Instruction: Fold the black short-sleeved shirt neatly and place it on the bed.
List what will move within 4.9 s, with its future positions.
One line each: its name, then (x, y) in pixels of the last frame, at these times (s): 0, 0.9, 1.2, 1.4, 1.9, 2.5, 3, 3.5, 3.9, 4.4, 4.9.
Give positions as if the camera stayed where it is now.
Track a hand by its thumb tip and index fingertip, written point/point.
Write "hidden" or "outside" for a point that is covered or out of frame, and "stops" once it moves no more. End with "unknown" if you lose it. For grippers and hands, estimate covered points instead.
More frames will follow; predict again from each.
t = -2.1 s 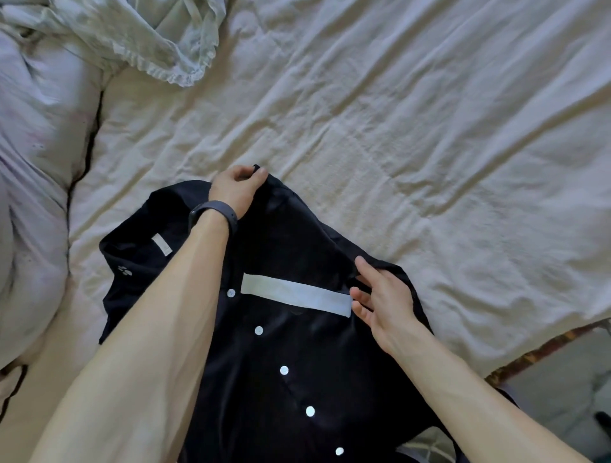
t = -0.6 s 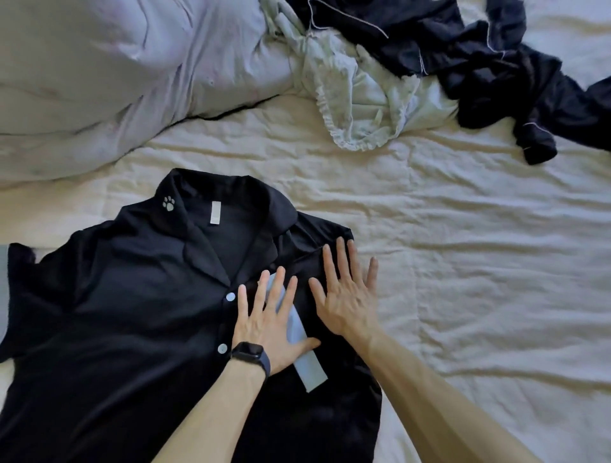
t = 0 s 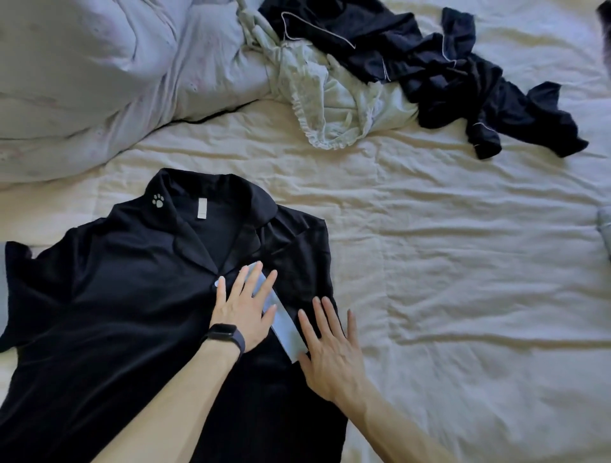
black short-sleeved shirt: (181, 339) (143, 353) (109, 360) (99, 355) (82, 341) (119, 346) (103, 367) (81, 366) (152, 356) (152, 355) (169, 355)
left hand: (273, 300)/(269, 267) outside outside outside outside outside outside outside (39, 385)/(56, 328) (31, 361)/(45, 342) (82, 226)/(77, 232)
right hand: (304, 355)/(307, 314) (10, 278)/(12, 250) outside outside/(16, 238) (41, 226)/(47, 218) (81, 224)/(90, 209) outside (73, 270)/(51, 266) (93, 263)/(113, 243) (97, 225)/(80, 223) (102, 309)/(124, 270)

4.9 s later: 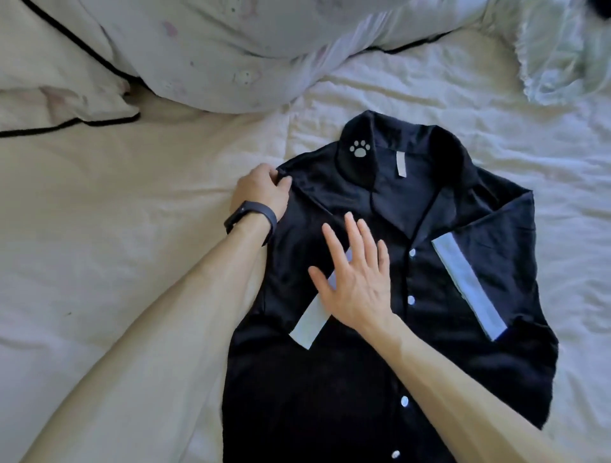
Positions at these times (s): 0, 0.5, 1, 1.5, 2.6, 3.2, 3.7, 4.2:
black short-sleeved shirt: (396, 325) (410, 312) (418, 304) (419, 313) (421, 365) (418, 372) (413, 376) (423, 395)
left hand: (289, 175)/(279, 181) (346, 156)/(321, 139) (377, 153)/(376, 150) (388, 276)/(381, 237) outside/(251, 458) outside outside outside
right hand: (316, 269)/(333, 230) (453, 210)/(469, 192) (486, 157)/(491, 152) (470, 298)/(490, 283) outside/(502, 462) outside outside outside

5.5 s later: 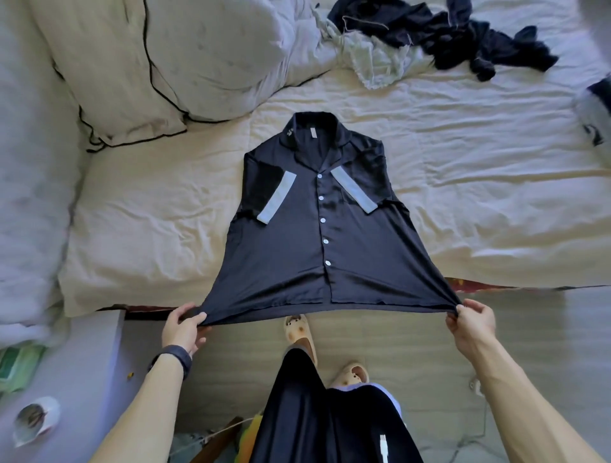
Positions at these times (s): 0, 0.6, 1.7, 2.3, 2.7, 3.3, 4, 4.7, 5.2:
black short-sleeved shirt: (325, 229) (321, 198) (322, 179) (319, 176) (318, 175) (320, 176) (319, 167) (319, 159) (314, 163)
left hand: (204, 315)/(198, 304) (236, 189)/(238, 186) (247, 151)/(247, 150) (256, 148)/(252, 153) (250, 139)/(248, 142) (246, 149)/(240, 155) (234, 125)/(230, 130) (246, 126)/(229, 125) (263, 171)/(253, 163)
right hand: (460, 311)/(465, 302) (416, 197)/(411, 189) (389, 135)/(395, 136) (371, 131)/(377, 138) (377, 129)/(380, 134) (392, 136)/(395, 146) (391, 113)/(393, 120) (378, 112)/(392, 113) (360, 157)/(369, 144)

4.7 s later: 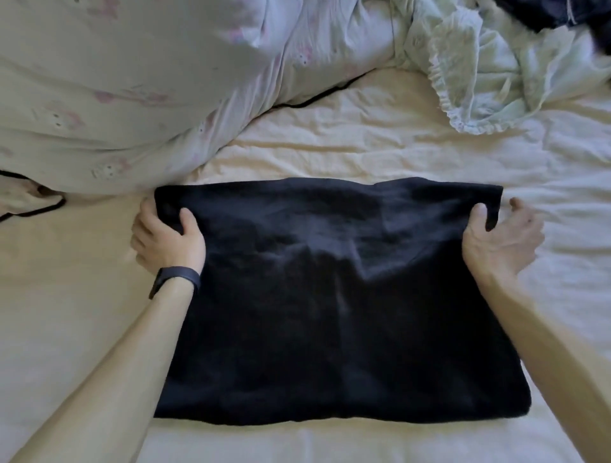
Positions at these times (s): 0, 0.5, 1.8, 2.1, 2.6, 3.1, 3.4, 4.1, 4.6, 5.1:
black short-sleeved shirt: (339, 298) (328, 293) (330, 371) (334, 424) (343, 417) (344, 434) (344, 434) (357, 440) (347, 453) (347, 453)
left hand: (184, 213)/(148, 206) (221, 321)/(200, 294) outside outside outside (318, 402)/(306, 354) (300, 357)/(288, 317) (253, 325)/(250, 322) (312, 424)/(296, 380) outside
right hand: (482, 206)/(509, 204) (429, 309)/(450, 275) outside outside outside (398, 389)/(411, 347) (402, 362)/(415, 326) (450, 321)/(453, 318) (390, 396)/(400, 352) (566, 413)/(574, 371)

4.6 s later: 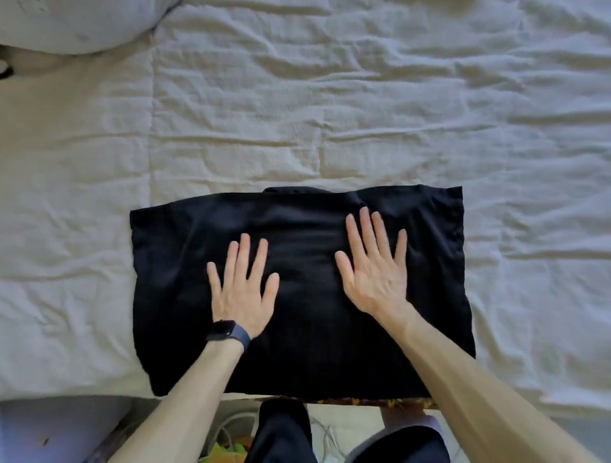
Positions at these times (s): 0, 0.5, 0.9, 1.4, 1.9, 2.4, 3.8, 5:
black short-sleeved shirt: (304, 294) (304, 294) (304, 294) (302, 293) (310, 292) (289, 297) (230, 293) (232, 298)
left hand: (272, 277)/(258, 243) (446, 402)/(444, 343) (454, 398)/(460, 361) (434, 373)/(425, 354) (437, 421)/(451, 387) (375, 398)/(369, 388) (151, 394)/(152, 384) (198, 232)/(204, 221)
right hand: (340, 253)/(352, 218) (488, 258)/(503, 226) (510, 326)/(518, 287) (511, 330)/(500, 321) (453, 291)/(463, 293) (427, 274)/(430, 263) (116, 306)/(132, 279) (237, 229)/(225, 204)

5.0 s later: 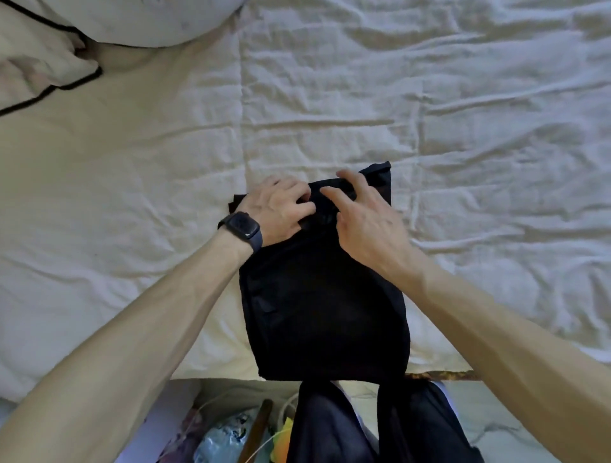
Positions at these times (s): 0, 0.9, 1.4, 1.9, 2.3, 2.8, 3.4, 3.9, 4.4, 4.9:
left hand: (299, 219)/(302, 208) (337, 216)/(369, 187) (354, 170)/(364, 156) (346, 200)/(358, 180) (249, 219)/(237, 231) (230, 224)/(218, 222) (322, 308)/(300, 262) (265, 245)/(258, 235) (278, 344)/(244, 342) (280, 373)/(276, 368)
right hand: (344, 213)/(330, 189) (382, 236)/(383, 227) (392, 235)/(394, 225) (358, 226)/(357, 214) (345, 255)/(352, 218) (331, 265)/(343, 226) (369, 322)/(403, 295) (377, 327)/(406, 297) (381, 362)/(396, 355) (392, 362)/(392, 365)

